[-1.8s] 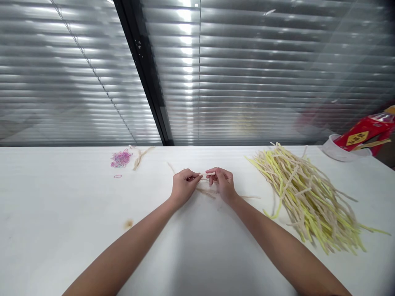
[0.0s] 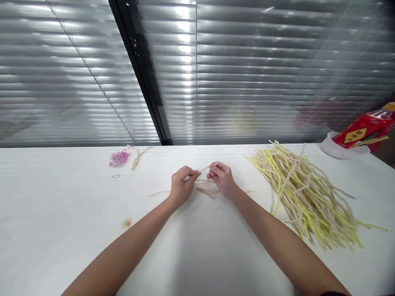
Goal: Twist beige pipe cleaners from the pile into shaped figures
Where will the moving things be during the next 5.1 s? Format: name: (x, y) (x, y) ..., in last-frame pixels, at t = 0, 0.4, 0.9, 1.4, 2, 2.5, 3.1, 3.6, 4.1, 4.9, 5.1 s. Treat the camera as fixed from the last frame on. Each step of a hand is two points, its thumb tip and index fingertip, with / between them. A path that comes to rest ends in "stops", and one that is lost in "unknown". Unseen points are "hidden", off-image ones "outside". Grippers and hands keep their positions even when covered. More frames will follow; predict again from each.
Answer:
beige pipe cleaner: (196, 174) (204, 179) (204, 172) (206, 166) (204, 149) (196, 158) (192, 162) stops
long beige pipe cleaner: (211, 182) (211, 182) (213, 181) (220, 181) (235, 192) stops
left hand: (199, 174)/(199, 176) (202, 180)/(206, 184) (200, 177)/(203, 166) (197, 173)/(199, 168) (198, 170)/(198, 169) (197, 169)/(195, 164) (197, 172)/(195, 169) (198, 173)/(197, 174) (198, 173)/(198, 173) (194, 167)/(196, 170) (194, 167)/(197, 170)
right hand: (211, 166)/(212, 169) (211, 166)/(216, 171) (221, 158)/(223, 163) (228, 148)/(228, 153) (239, 144)/(238, 142) (202, 175)/(203, 170) (200, 177)/(198, 174) (199, 178)/(199, 177) (197, 180)/(196, 179) stops

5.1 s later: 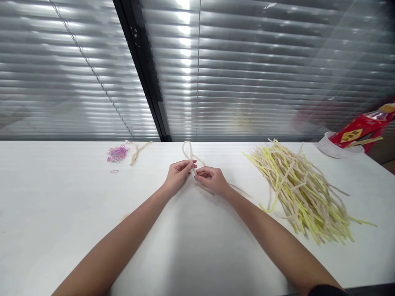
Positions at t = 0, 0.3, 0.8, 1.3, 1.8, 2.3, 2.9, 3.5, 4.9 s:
beige pipe cleaner: (190, 157) (191, 159) (188, 160) (184, 164) (184, 171) (183, 170) (183, 165) (184, 170) (190, 165)
left hand: (194, 164)/(196, 167) (193, 163)/(197, 168) (187, 160)/(192, 161) (175, 156)/(181, 152) (170, 152)/(175, 163) (170, 151)/(176, 159) (162, 151)/(177, 155) (164, 151)/(172, 160) (189, 162)/(192, 165)
right hand: (196, 177)/(195, 174) (198, 177)/(196, 177) (198, 178)/(195, 176) (198, 180)/(196, 178) (197, 184)/(195, 182) (197, 183)/(196, 181) (198, 180)/(197, 178) (197, 181)/(196, 180) (207, 168)/(202, 169)

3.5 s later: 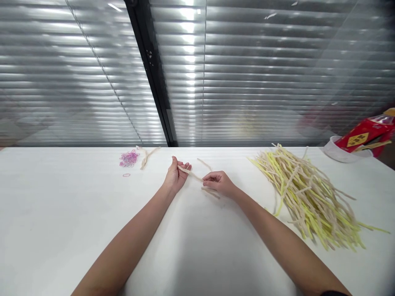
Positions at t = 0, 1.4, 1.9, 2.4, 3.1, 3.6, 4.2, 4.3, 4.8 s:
beige pipe cleaner: (191, 173) (196, 168) (195, 169) (204, 173) (206, 175) (205, 175) (209, 176) stops
left hand: (172, 156)/(180, 164) (196, 165)/(198, 169) (197, 167)/(197, 170) (203, 177)/(204, 183) (205, 180)/(213, 179) (204, 179)/(211, 170) (205, 178)/(211, 176) stops
right hand: (203, 184)/(203, 183) (213, 172)/(208, 172) (209, 174)/(206, 176) (212, 170)/(210, 171) (212, 172)/(211, 167) (213, 172)/(211, 173) (215, 174)/(215, 177) stops

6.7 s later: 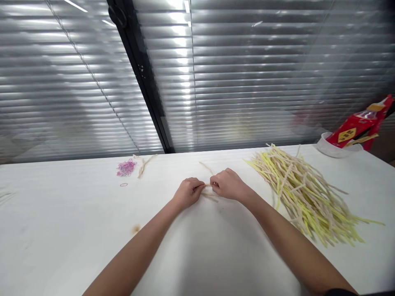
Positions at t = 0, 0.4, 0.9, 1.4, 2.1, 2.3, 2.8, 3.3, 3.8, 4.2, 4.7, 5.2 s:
long beige pipe cleaner: hidden hidden hidden hidden (305, 173) (311, 172) (318, 175) (282, 176) (242, 203) stops
curved beige pipe cleaner: hidden hidden hidden hidden hidden hidden hidden (272, 179) (257, 189) stops
beige pipe cleaner: hidden hidden hidden hidden hidden hidden hidden hidden hidden (288, 164) (289, 165) (287, 149)
left hand: (204, 185)/(206, 188) (205, 193)/(210, 183) (208, 192)/(210, 190) (188, 177)/(186, 168) (197, 179)/(199, 173) stops
right hand: (215, 184)/(216, 188) (230, 178)/(228, 173) (265, 161)/(264, 155) (301, 162)/(304, 154) (303, 174)/(307, 171) (306, 171)/(309, 168) (304, 166)/(298, 158) (284, 175)/(271, 165) (298, 167)/(299, 157) (293, 170)/(290, 167) (295, 171)/(291, 169) (293, 153)/(290, 151)

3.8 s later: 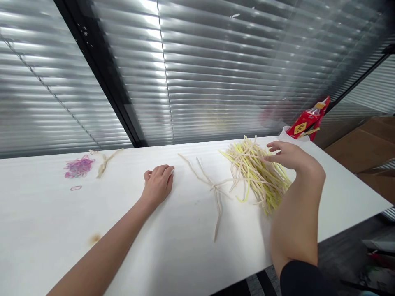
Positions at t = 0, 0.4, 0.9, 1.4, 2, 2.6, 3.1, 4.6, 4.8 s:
beige pipe cleaner: hidden (256, 155) (258, 156) (256, 142) (279, 135) (249, 162) (251, 158) (193, 169) (190, 174)
beige pipe cleaner: hidden hidden hidden hidden hidden hidden (250, 150) (186, 161) (184, 159)
left hand: (170, 176)/(174, 170) (171, 175)/(174, 170) (171, 175)/(175, 170) (171, 175)/(175, 170) (171, 175)/(175, 170) (171, 175)/(175, 170) (171, 175)/(175, 170) (199, 185)/(203, 183) (195, 181)/(199, 185)
right hand: (264, 158)/(265, 149) (261, 161)/(258, 158) (262, 162)/(259, 159) (260, 146)/(258, 144) (279, 142)/(279, 140) (243, 159)/(246, 161) (249, 153)/(252, 152) (197, 166)/(190, 169) (195, 167)/(185, 166)

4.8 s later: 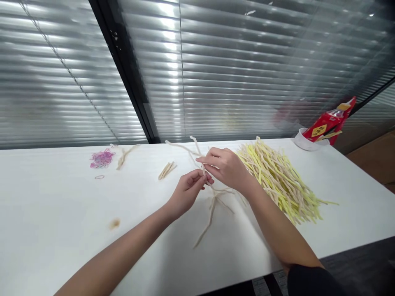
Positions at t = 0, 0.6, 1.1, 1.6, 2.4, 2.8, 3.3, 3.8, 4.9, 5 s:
beige pipe cleaner: (203, 170) (199, 168) (195, 170) (197, 178) (197, 179) (198, 175) (200, 173) (199, 174) (197, 173) (196, 172)
beige pipe cleaner: (199, 155) (216, 148) (211, 159) stops
left hand: (208, 176)/(211, 181) (197, 177)/(196, 181) (193, 176)/(193, 180) (199, 180)/(204, 185) (191, 185)/(198, 181) (190, 184)/(196, 180) (191, 181)/(197, 179) (191, 178)/(197, 178) (183, 177)/(186, 180) (183, 176)/(185, 179)
right hand: (208, 163)/(198, 162) (215, 161)/(215, 159) (213, 158)/(206, 152) (207, 168)/(195, 163) (201, 189)/(213, 198) (204, 186)/(202, 199) (209, 179)/(207, 191) (205, 177)/(202, 182) (206, 175)/(203, 179) (207, 174)/(203, 175)

